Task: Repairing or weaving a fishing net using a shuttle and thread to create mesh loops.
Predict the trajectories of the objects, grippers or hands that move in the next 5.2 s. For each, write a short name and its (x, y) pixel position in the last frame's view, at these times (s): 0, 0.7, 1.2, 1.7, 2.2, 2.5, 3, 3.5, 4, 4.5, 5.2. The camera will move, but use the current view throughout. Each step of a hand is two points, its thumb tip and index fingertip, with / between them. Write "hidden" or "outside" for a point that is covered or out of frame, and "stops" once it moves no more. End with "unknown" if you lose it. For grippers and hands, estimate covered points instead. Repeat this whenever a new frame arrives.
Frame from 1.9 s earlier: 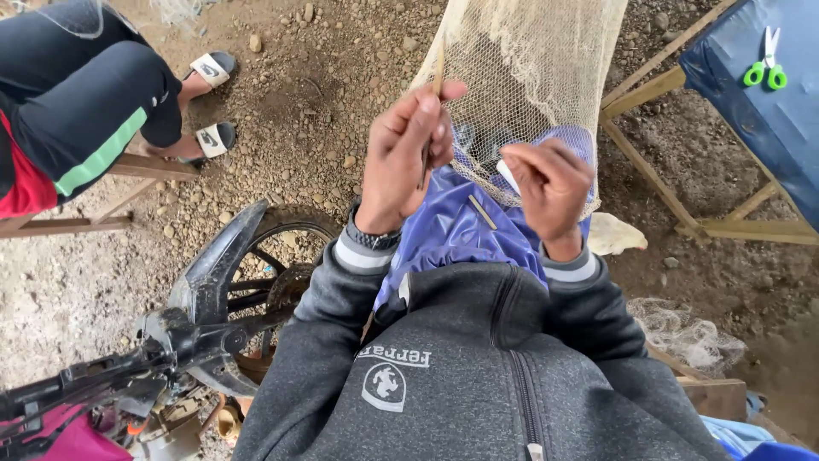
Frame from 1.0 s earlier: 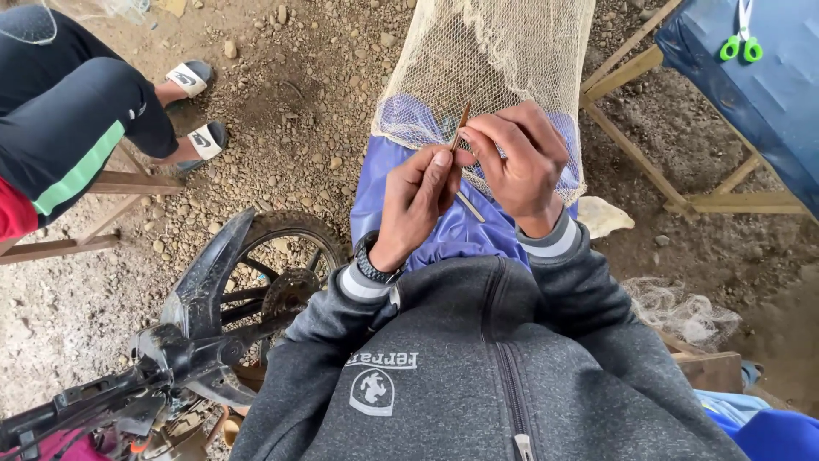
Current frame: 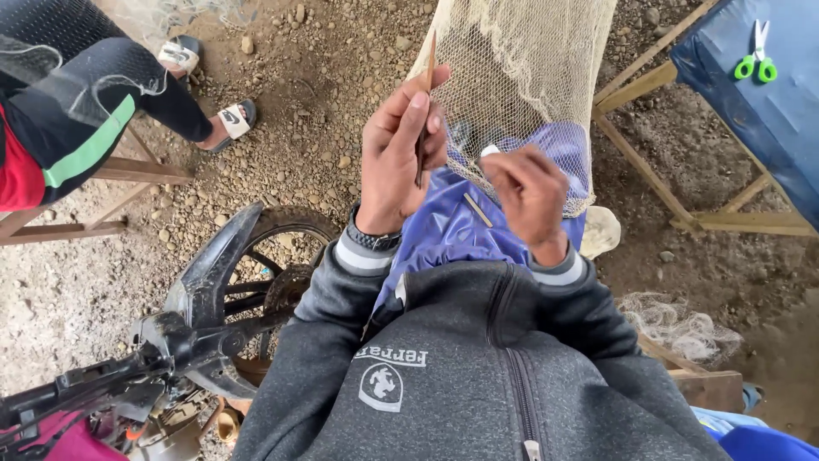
wooden netting shuttle: (425, 109) (467, 151) (450, 133) (426, 95) (465, 134) (476, 154) (421, 115) (433, 108) (464, 149) (469, 154) (425, 103)
white thread spool: (491, 155) (486, 165) (480, 166) (489, 167) (511, 188) (505, 177) (494, 159) (485, 160) (487, 162) (493, 165) (486, 157)
left hand: (423, 101)/(442, 76) (458, 155)/(485, 165) (438, 129)/(473, 133) (418, 83)/(451, 80) (464, 143)/(481, 124) (466, 160)/(493, 161) (411, 104)/(445, 99) (434, 95)/(456, 65) (456, 156)/(482, 139) (469, 160)/(491, 158) (426, 96)/(452, 78)
right hand: (487, 167)/(485, 161) (488, 122)/(489, 123) (499, 133)/(488, 134) (446, 202)/(446, 195) (505, 147)/(506, 146) (497, 131)/(497, 131) (474, 166)/(472, 164) (482, 169)/(480, 164) (484, 126)/(483, 123) (492, 126)/(491, 127) (485, 165)/(491, 163)

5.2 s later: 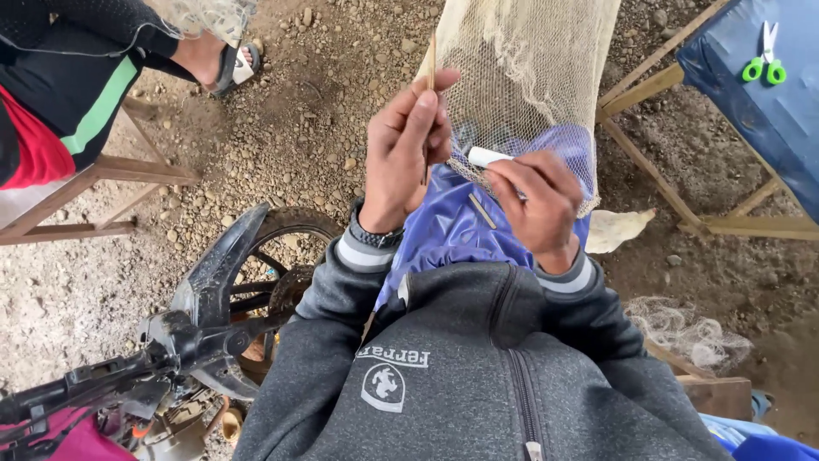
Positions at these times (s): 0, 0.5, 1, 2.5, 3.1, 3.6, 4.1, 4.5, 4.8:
wooden netting shuttle: (429, 105) (463, 140) (476, 156) (474, 154) (427, 106) (456, 125) (475, 158) (421, 108) (437, 112)
white thread spool: (489, 159) (487, 158) (477, 147) (478, 144) (475, 150) (482, 150) (474, 146) (476, 151) (482, 154)
left hand: (430, 98)/(455, 81) (453, 139)/(483, 139) (472, 159)/(490, 180) (466, 150)/(480, 185) (421, 90)/(442, 86) (452, 129)/(476, 115) (469, 159)/(483, 186) (408, 89)/(438, 85) (436, 101)/(460, 75)
right hand: (489, 167)/(494, 165) (490, 133)/(493, 131) (490, 127)/(492, 130) (486, 129)/(491, 134) (443, 206)/(443, 204) (501, 158)/(505, 154) (489, 133)/(488, 136) (451, 198)/(445, 192) (475, 183)/(471, 175)

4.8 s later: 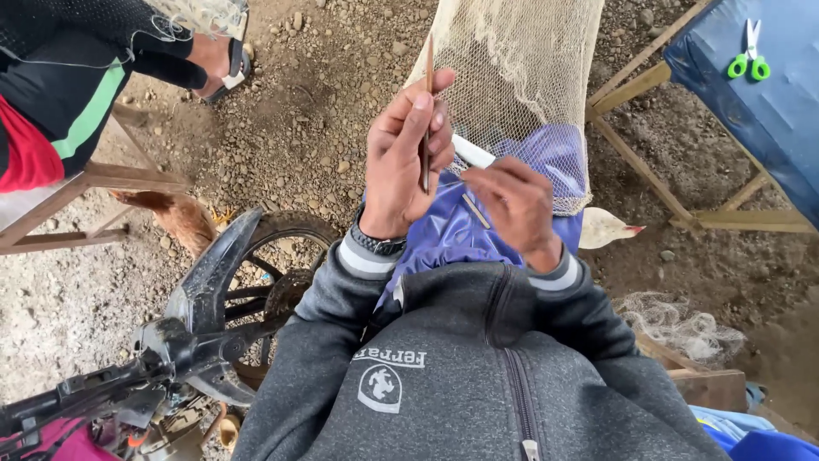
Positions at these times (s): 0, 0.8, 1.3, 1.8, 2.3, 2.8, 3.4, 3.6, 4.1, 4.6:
wooden netting shuttle: (427, 113) (469, 161) (427, 112) (425, 114) (461, 155) (400, 101) (455, 150) (465, 154) (416, 108) (443, 117)
white thread spool: (473, 154) (473, 150) (483, 145) (487, 164) (471, 150) (461, 148) (445, 136) (454, 140) (450, 156) (456, 160)
left hand: (426, 101)/(449, 75) (462, 164)/(486, 181) (414, 101)/(447, 103) (422, 112)/(443, 92) (453, 163)/(478, 172) (389, 87)/(415, 83) (452, 156)/(478, 147) (458, 162)/(484, 161) (407, 95)/(438, 93) (443, 127)/(466, 104)
right hand: (467, 182)/(464, 175) (486, 139)/(490, 140) (456, 189)/(452, 190) (497, 167)/(500, 165) (471, 127)/(476, 132) (438, 208)/(433, 206) (482, 136)/(483, 135) (482, 133)/(483, 133) (454, 198)/(448, 196) (494, 179)/(498, 173)

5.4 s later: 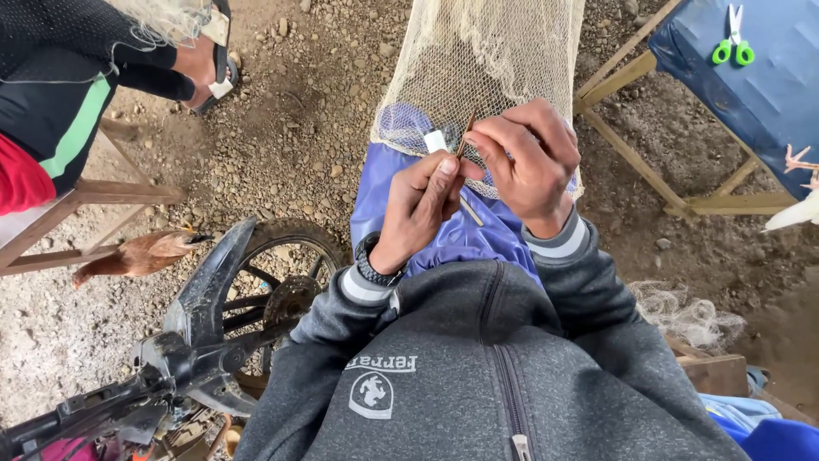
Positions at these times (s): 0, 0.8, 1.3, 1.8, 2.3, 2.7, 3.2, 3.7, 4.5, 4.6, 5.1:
wooden netting shuttle: (458, 154) (410, 100) (438, 131) (445, 147) (399, 108) (400, 114) (461, 162) (430, 142) (448, 147) (438, 143) (458, 157)
white thread spool: (436, 143) (444, 161) (440, 155) (435, 149) (441, 156) (442, 151) (446, 148) (454, 162) (446, 192) (442, 191) (437, 176)
left hand: (450, 160)/(478, 174) (402, 86)/(428, 77) (431, 135)/(456, 126) (437, 148)/(463, 155) (390, 102)/(420, 101) (396, 100)/(426, 88) (453, 167)/(479, 175) (419, 143)/(453, 149) (446, 156)/(468, 145) (434, 149)/(456, 138) (447, 158)/(473, 178)
right hand: (473, 128)/(476, 127) (431, 205)/(434, 203) (495, 128)/(494, 125) (473, 125)/(469, 124) (452, 193)/(448, 192) (468, 173)/(462, 170) (484, 135)/(482, 132) (482, 141)/(476, 139) (482, 181)/(481, 179) (489, 174)/(489, 175) (467, 139)/(475, 140)

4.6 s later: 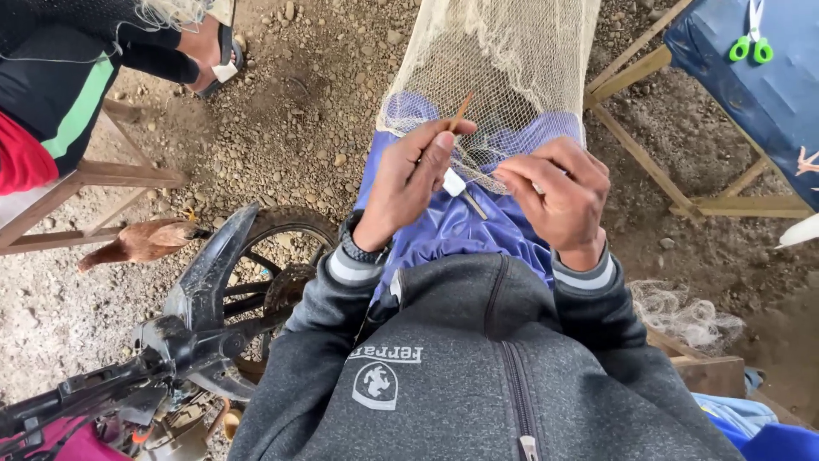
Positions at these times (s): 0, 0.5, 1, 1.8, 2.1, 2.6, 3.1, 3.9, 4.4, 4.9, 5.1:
wooden netting shuttle: (449, 132) (469, 147) (472, 151) (407, 91) (439, 118) (467, 141) (409, 98) (473, 146) (425, 116) (414, 104) (437, 106)
white thread spool: (452, 182) (447, 166) (443, 150) (444, 170) (448, 191) (466, 194) (450, 172) (464, 142) (464, 137) (468, 142) (472, 141)
left hand: (445, 138)/(469, 128) (458, 148)/(484, 169) (462, 152)/(486, 175) (400, 78)/(432, 71) (431, 122)/(457, 108) (454, 150)/(480, 162) (401, 82)/(426, 81) (463, 147)/(492, 148) (414, 112)/(450, 113) (403, 90)/(439, 89) (429, 106)/(455, 94)
right hand: (500, 166)/(501, 167) (480, 129)/(489, 130) (488, 115)/(499, 128) (438, 206)/(439, 200) (510, 142)/(512, 140) (482, 119)/(483, 120) (445, 207)/(442, 205) (498, 126)/(496, 123) (490, 149)/(484, 149) (449, 201)/(448, 190) (502, 159)/(502, 154)

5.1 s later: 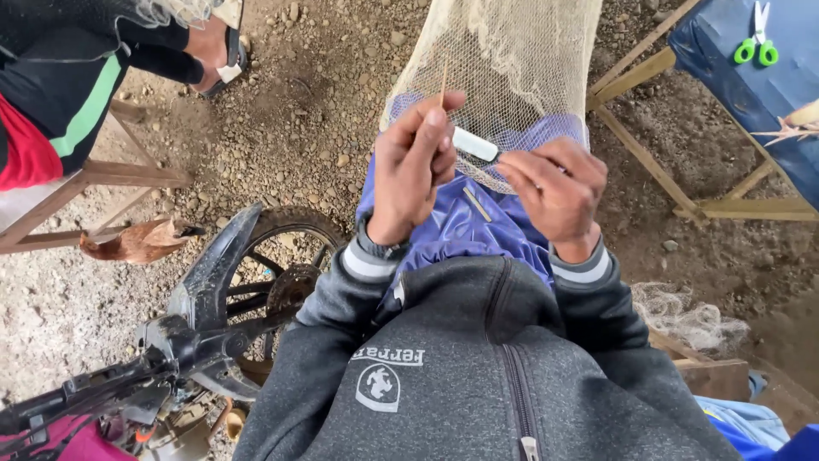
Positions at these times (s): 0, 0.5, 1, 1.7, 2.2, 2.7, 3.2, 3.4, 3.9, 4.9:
wooden netting shuttle: (440, 110) (479, 158) (383, 91) (391, 92) (456, 122) (481, 156) (470, 158) (428, 120) (416, 94) (449, 137)
white thread spool: (475, 145) (494, 163) (492, 164) (480, 163) (488, 162) (484, 150) (479, 136) (487, 145) (474, 166) (474, 154)
left hand: (433, 110)/(459, 98) (465, 162)/(494, 175) (378, 90)/(403, 88) (382, 80)/(402, 69) (448, 122)/(475, 115) (467, 162)/(492, 177) (463, 163)/(486, 179) (418, 118)/(448, 123) (415, 94)/(436, 75) (440, 137)/(471, 144)
right hand: (505, 162)/(505, 158) (497, 135)/(499, 131) (469, 203)/(461, 206) (448, 225)/(436, 217) (512, 158)/(511, 153) (494, 147)/(495, 144) (492, 136)/(488, 138) (473, 174)/(469, 173) (494, 182)/(493, 174) (497, 140)/(489, 143)

